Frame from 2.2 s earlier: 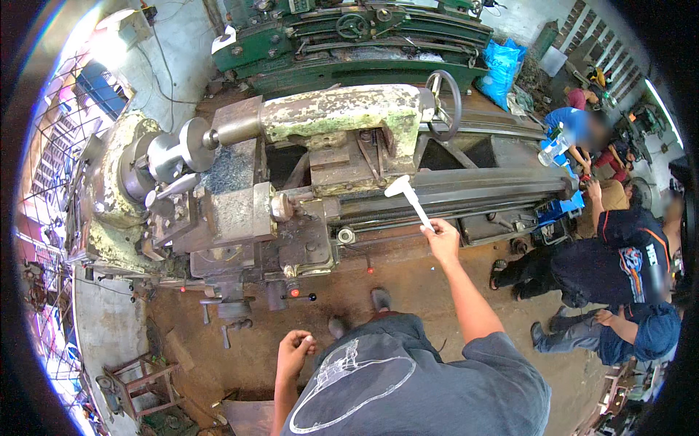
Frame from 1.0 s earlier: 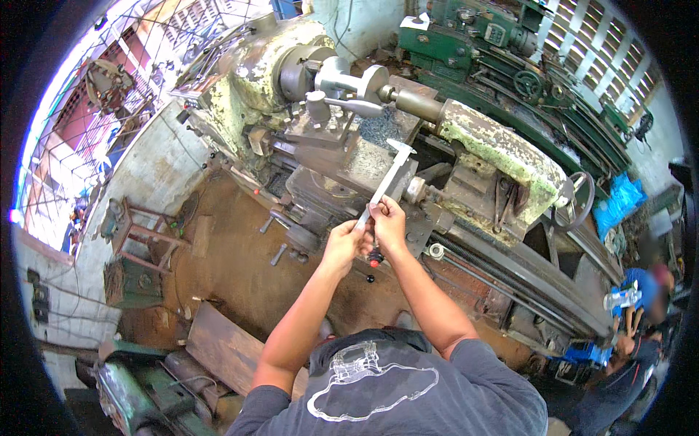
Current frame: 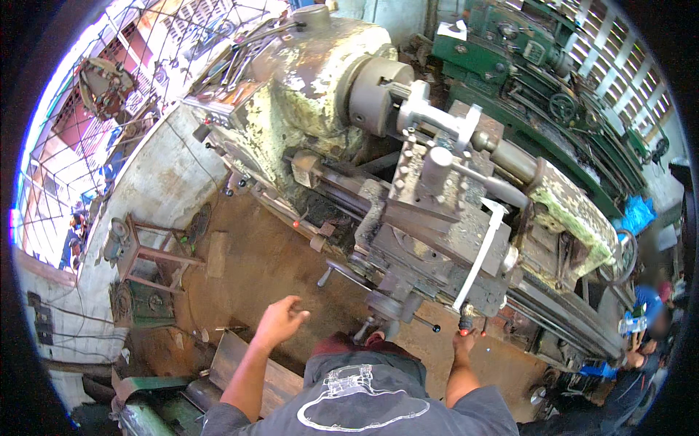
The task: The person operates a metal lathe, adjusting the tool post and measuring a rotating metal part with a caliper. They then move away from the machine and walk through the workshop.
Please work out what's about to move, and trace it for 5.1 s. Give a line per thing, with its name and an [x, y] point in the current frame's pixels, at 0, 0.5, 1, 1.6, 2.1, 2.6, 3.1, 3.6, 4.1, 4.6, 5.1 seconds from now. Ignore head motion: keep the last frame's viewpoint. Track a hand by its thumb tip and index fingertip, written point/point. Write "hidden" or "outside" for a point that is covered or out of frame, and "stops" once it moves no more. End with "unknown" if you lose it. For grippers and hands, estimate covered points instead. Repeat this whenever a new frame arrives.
cross-slide crank with round dial: [384, 310] [384, 310] [384, 307] [393, 308] [388, 306] [384, 306] [384, 307] [386, 318] [382, 313] [384, 324] [381, 331]
thin spindle lever with red knob: [296, 223] [296, 223] [298, 218] [255, 206] [301, 224] [301, 221] [299, 228] stops
left hand: [307, 314]/[298, 301] [298, 288]/[294, 284] [314, 224]/[307, 216] [249, 138]/[241, 130] [311, 225]/[306, 227] [308, 220]/[307, 229] [307, 246]/[302, 250] [332, 261]/[331, 272] [335, 270]/[338, 278] stops
right hand: [457, 332]/[477, 327] [464, 330]/[463, 331] [395, 334]/[392, 328] [404, 326]/[404, 327] [407, 324]/[398, 326] [376, 325]/[388, 333] [370, 327]/[382, 332] [373, 340]/[374, 330] [372, 347]/[366, 350] [364, 338]/[367, 332] [351, 334]/[348, 337]

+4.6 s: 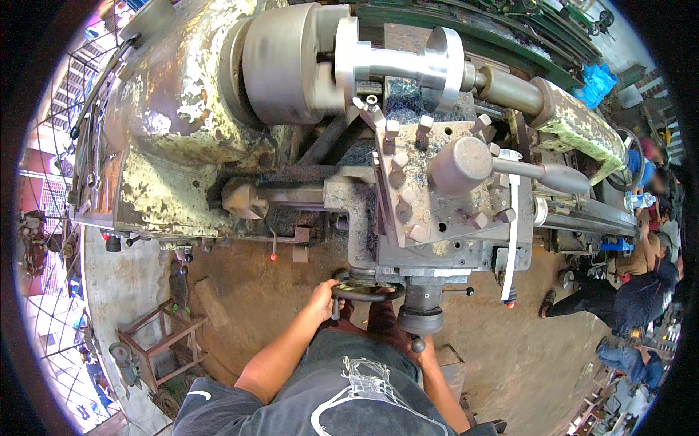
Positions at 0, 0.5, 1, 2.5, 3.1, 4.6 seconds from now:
cross-slide crank with round dial: [421, 322] [418, 322] [420, 324] [420, 320] [420, 320] [407, 319]
stubby feed lever with red tip: [510, 300] [510, 300] [510, 300] [510, 300] [510, 300] [475, 282]
left hand: [337, 281]/[343, 287] [336, 280]/[340, 286] [339, 278]/[342, 285] [338, 281]/[340, 286] [336, 279]/[339, 284] [380, 302]/[383, 300]
right hand: [404, 335]/[403, 326] [387, 334]/[386, 336] [437, 338]/[414, 317] [412, 322]/[435, 300] [413, 321]/[435, 298] [437, 273]/[438, 275]

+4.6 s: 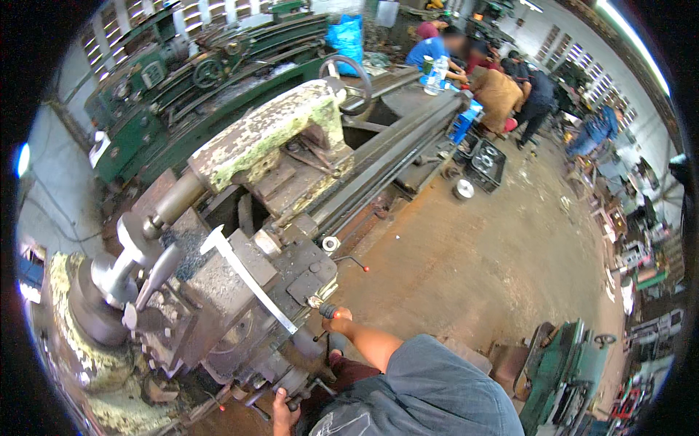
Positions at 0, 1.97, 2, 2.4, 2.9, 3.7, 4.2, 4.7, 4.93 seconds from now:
left hand: [279, 387]/[289, 382] [359, 329]/[330, 322] [360, 330]/[331, 324] [398, 308]/[387, 311] [372, 315]/[373, 318] [425, 278]/[422, 284] [443, 275]/[439, 284] [441, 280]/[437, 289] [440, 281]/[433, 291]
right hand: [325, 322]/[330, 321] [488, 269]/[488, 273] [484, 264]/[484, 268] [459, 245]/[458, 246] [410, 200]/[411, 203] [427, 204]/[426, 203] [414, 215]/[415, 216] [411, 221]/[411, 222] [425, 216]/[422, 214]

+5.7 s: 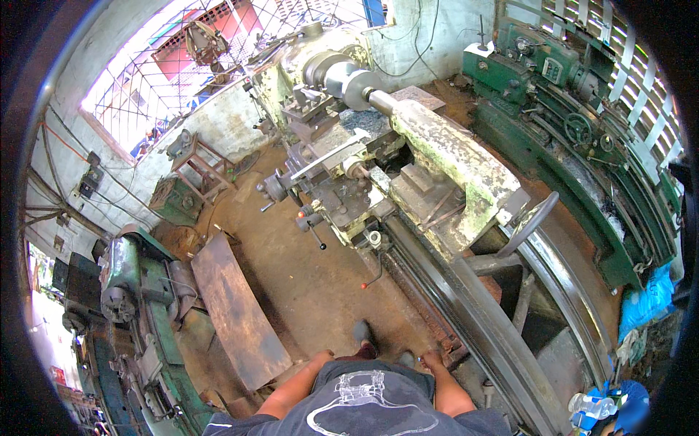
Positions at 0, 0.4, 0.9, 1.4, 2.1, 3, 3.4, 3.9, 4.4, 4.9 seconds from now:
left hand: [338, 363]/[334, 354] [339, 365]/[334, 360] [339, 370]/[336, 369] [337, 384]/[329, 383] [326, 432]/outside outside unknown
right hand: [421, 356]/[421, 359] [424, 362]/[424, 364] [429, 380]/[428, 383] [420, 392]/[425, 390] [412, 434]/[415, 433] outside outside outside outside outside

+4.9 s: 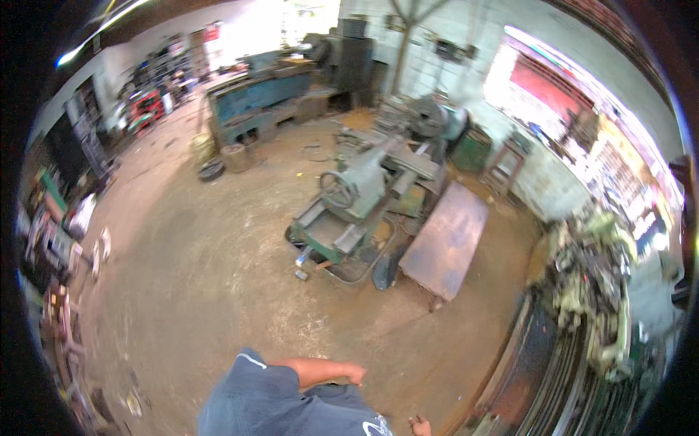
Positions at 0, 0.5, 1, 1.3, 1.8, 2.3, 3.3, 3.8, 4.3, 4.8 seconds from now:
left hand: [358, 389]/[363, 376] [311, 372]/[313, 364] [360, 387]/[360, 382] [390, 402]/[392, 399] [357, 423]/[362, 418] [298, 384]/[304, 377] [191, 303]/[190, 307] [152, 296]/[154, 300] [138, 283]/[140, 287] [135, 248]/[136, 252]
right hand: [409, 418]/[415, 414] outside outside outside outside outside [281, 298]/[288, 301] [218, 255]/[225, 256] [178, 231]/[181, 236] [159, 207]/[160, 212]

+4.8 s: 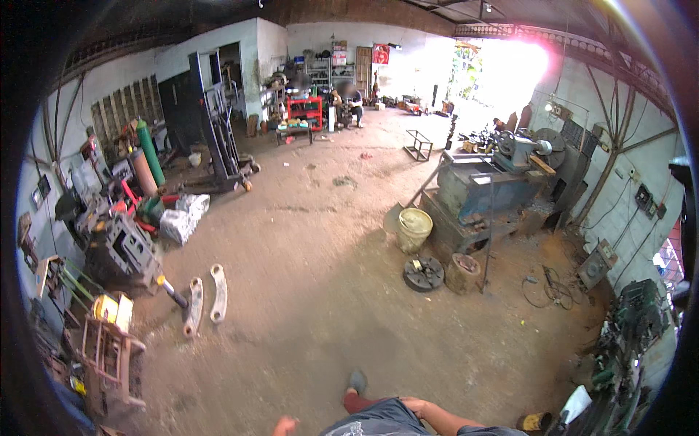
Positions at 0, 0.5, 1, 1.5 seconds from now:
left hand: [299, 419]/[297, 420] [297, 365]/[297, 368] [305, 315]/[302, 320] [310, 293]/[306, 296]
right hand: [390, 406]/[386, 409] [412, 376]/[417, 380] [387, 347]/[393, 352] [406, 317]/[391, 320]

